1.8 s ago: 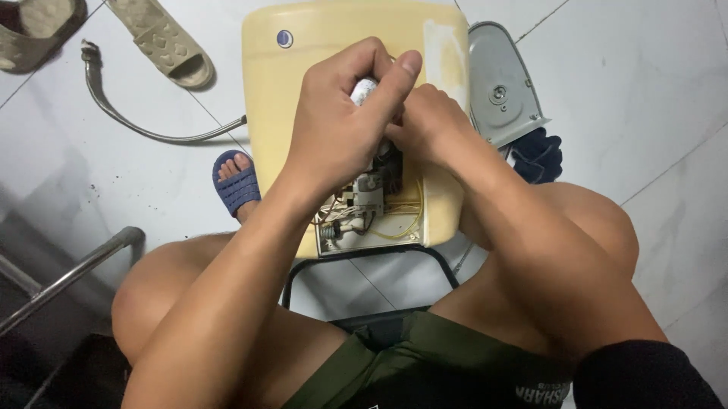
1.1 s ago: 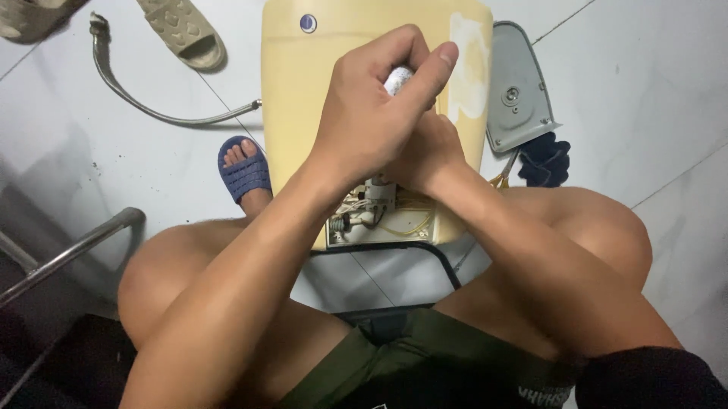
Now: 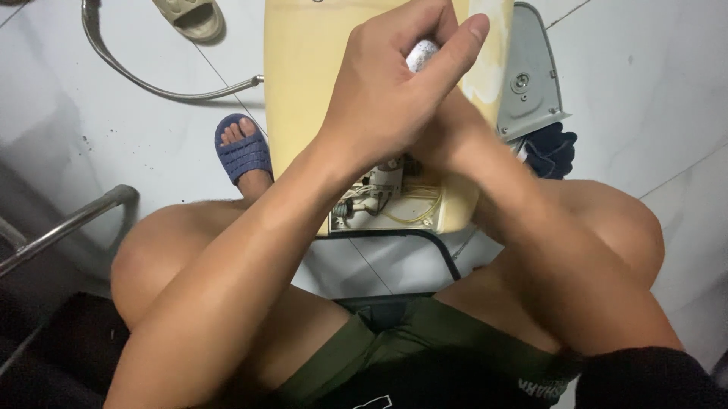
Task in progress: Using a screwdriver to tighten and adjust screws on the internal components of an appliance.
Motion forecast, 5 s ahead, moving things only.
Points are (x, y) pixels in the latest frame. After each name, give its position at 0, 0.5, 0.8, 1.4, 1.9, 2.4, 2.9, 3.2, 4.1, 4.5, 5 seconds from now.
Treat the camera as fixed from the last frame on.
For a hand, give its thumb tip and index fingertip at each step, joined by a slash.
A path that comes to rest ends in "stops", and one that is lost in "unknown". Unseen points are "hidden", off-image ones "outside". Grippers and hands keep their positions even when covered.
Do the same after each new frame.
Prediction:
black-handled screwdriver with silver cap: (420, 61) (409, 57) (402, 56) (415, 63) (464, 70) (428, 88) (415, 97) (420, 99) (415, 97) stops
left hand: (478, 23)/(435, 71) (474, 20)/(434, 73) (479, 21)/(441, 68) (488, 29)/(459, 66) (475, 19)/outside (395, 122)/(375, 100) (383, 132)/(386, 79) (384, 135)/(386, 82) (386, 120)/(392, 77) (384, 118)/(390, 89) (380, 112)/(394, 85)
right hand: (400, 106)/(405, 106) (410, 111)/(414, 104) (404, 112)/(421, 104) (409, 93)/(414, 85) (437, 94)/(437, 60) (433, 106)/(414, 65) (432, 114)/(429, 81) (429, 105)/(446, 81) (422, 100)/(445, 82) (421, 93)/(452, 89) (418, 100)/(459, 92)

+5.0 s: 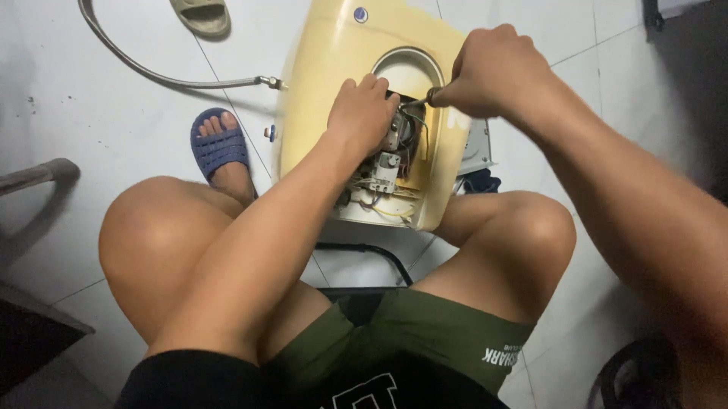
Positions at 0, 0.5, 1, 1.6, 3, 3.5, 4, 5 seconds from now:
black-handled screwdriver with silver cap: (436, 98) (435, 102) (436, 98) (435, 105) (438, 102) (435, 102) (436, 100) (459, 73)
right hand: (437, 102)/(467, 102) (455, 108)/(464, 98) (437, 100)/(464, 111) (445, 111)/(445, 113) (466, 106)/(471, 108) (469, 97)/(457, 102) (467, 103)/(444, 109) (436, 70)/(440, 81)

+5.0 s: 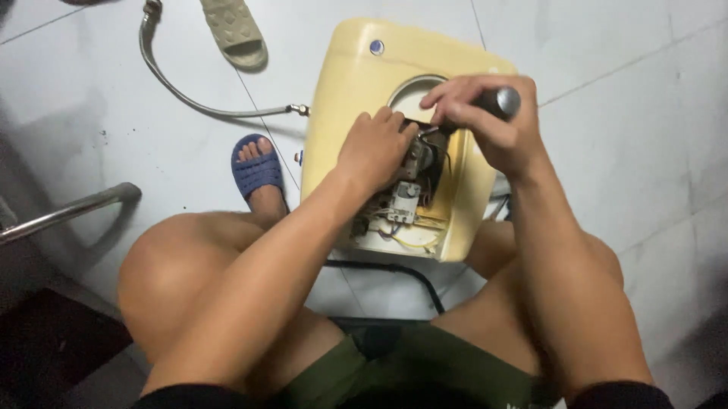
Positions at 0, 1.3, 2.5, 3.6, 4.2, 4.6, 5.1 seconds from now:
black-handled screwdriver with silver cap: (469, 115) (456, 103) (470, 104) (480, 126) (461, 121) (469, 111) (466, 111)
left hand: (405, 164)/(410, 127) (405, 146)/(410, 136) (402, 146)/(407, 138) (403, 173)/(416, 129) (406, 156)/(415, 135) (408, 153)/(417, 138) (398, 146)/(414, 128)
right hand: (443, 112)/(448, 123) (446, 109)/(453, 129) (479, 132)/(458, 151) (470, 102)/(463, 138) (455, 113)/(442, 129) (469, 84)/(465, 133) (500, 69)/(476, 119)

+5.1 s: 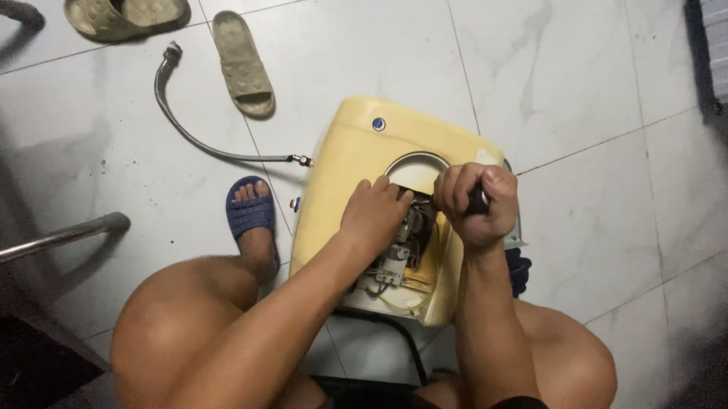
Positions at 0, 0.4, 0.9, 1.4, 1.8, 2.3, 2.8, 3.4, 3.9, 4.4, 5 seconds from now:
black-handled screwdriver with silver cap: (457, 202) (458, 210) (450, 214) (418, 229) (460, 208) (478, 220) (457, 232) (466, 221) (462, 215) (462, 217) (456, 220)
left hand: (393, 212)/(409, 196) (394, 215)/(414, 196) (395, 212)/(413, 198) (407, 224)/(413, 198) (399, 218)/(412, 196) (398, 224)/(405, 201) (395, 220)/(410, 198) (397, 225)/(411, 204) stops
right hand: (489, 173)/(466, 210) (493, 190)/(458, 218) (510, 201)/(471, 215) (419, 224)/(436, 256) (509, 196)/(469, 224) (465, 228)/(454, 247) (470, 209)/(452, 233) (473, 193)/(465, 224) (464, 216)/(448, 221) (492, 212)/(473, 232) (468, 212)/(458, 234)

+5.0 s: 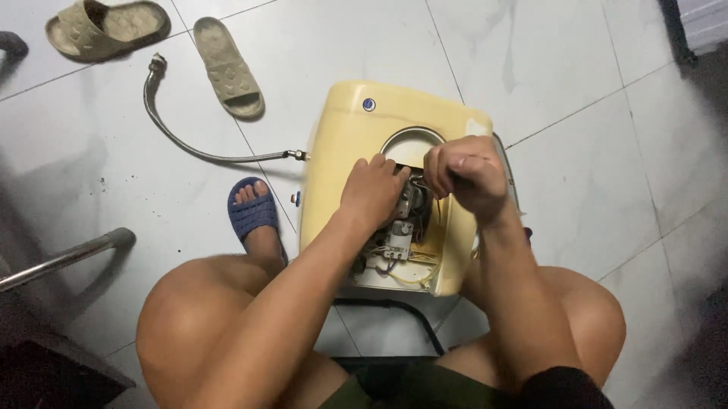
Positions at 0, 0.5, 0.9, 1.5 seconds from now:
black-handled screwdriver with silver cap: (446, 174) (448, 173) (429, 174) (445, 175)
left hand: (395, 203)/(406, 170) (392, 185)/(409, 169) stops
right hand: (456, 163)/(449, 188) (494, 156)/(468, 178) (447, 171)/(436, 184) (494, 162)/(464, 184)

